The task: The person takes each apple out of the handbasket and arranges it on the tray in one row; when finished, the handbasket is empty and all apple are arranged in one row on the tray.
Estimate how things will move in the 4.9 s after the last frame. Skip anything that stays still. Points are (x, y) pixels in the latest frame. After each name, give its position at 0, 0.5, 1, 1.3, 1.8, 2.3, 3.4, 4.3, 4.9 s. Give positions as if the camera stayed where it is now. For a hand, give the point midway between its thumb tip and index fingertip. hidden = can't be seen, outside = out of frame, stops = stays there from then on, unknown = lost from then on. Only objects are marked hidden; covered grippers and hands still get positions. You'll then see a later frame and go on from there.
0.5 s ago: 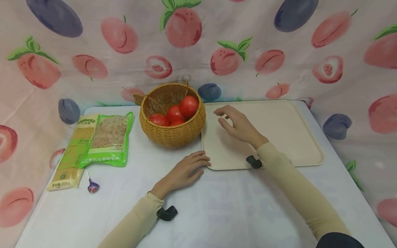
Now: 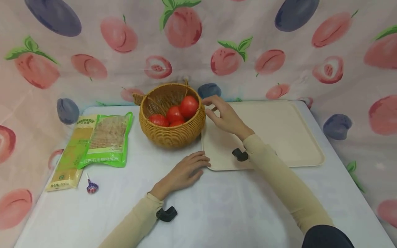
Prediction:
red apple: (189, 106) (189, 106) (188, 106) (188, 106) (187, 107) (187, 106) (189, 96) (213, 107) (217, 113)
right hand: (204, 107) (194, 102) (187, 102) (187, 104) (187, 105) (186, 106) (189, 92) (214, 102) (217, 108)

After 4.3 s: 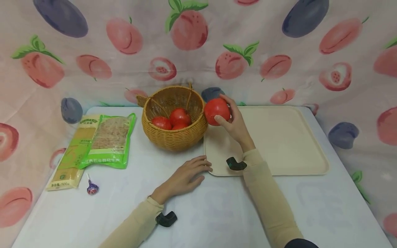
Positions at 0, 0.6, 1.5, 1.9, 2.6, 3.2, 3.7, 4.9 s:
red apple: (217, 112) (222, 117) (227, 126) (227, 126) (228, 127) (226, 125) stops
right hand: (219, 106) (221, 112) (222, 123) (222, 123) (224, 123) (229, 120) (232, 115) (204, 111)

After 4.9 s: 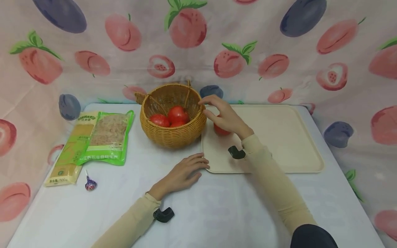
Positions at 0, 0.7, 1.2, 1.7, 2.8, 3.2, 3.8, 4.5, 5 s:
red apple: (178, 115) (178, 115) (178, 115) (178, 115) (177, 115) (176, 116) (176, 113) (173, 106) (174, 102)
right hand: (202, 109) (186, 109) (182, 110) (179, 111) (176, 115) (177, 116) (177, 114) (170, 107) (171, 101)

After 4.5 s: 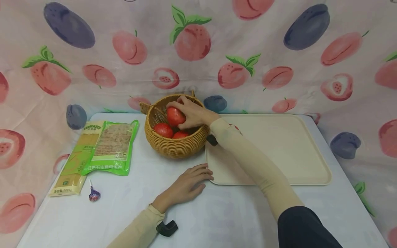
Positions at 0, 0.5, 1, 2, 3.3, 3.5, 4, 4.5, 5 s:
red apple: (177, 116) (178, 112) (183, 109) (201, 106) (218, 109) (222, 110) (232, 112) (241, 117) (249, 122)
right hand: (174, 117) (175, 111) (181, 109) (198, 104) (216, 104) (220, 107) (232, 108) (240, 113) (248, 117)

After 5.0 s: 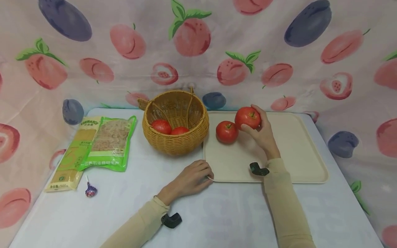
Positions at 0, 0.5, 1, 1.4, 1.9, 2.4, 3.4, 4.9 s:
red apple: (247, 119) (251, 122) (253, 126) (251, 129) (251, 130) stops
right hand: (247, 114) (251, 117) (252, 122) (250, 125) unknown

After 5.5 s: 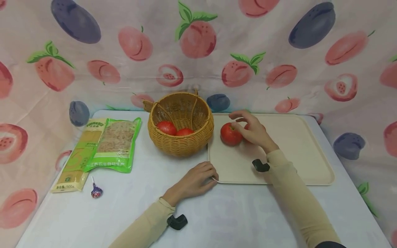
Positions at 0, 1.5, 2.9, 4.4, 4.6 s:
right hand: (232, 121) (205, 119) (185, 129) (183, 136) (182, 136)

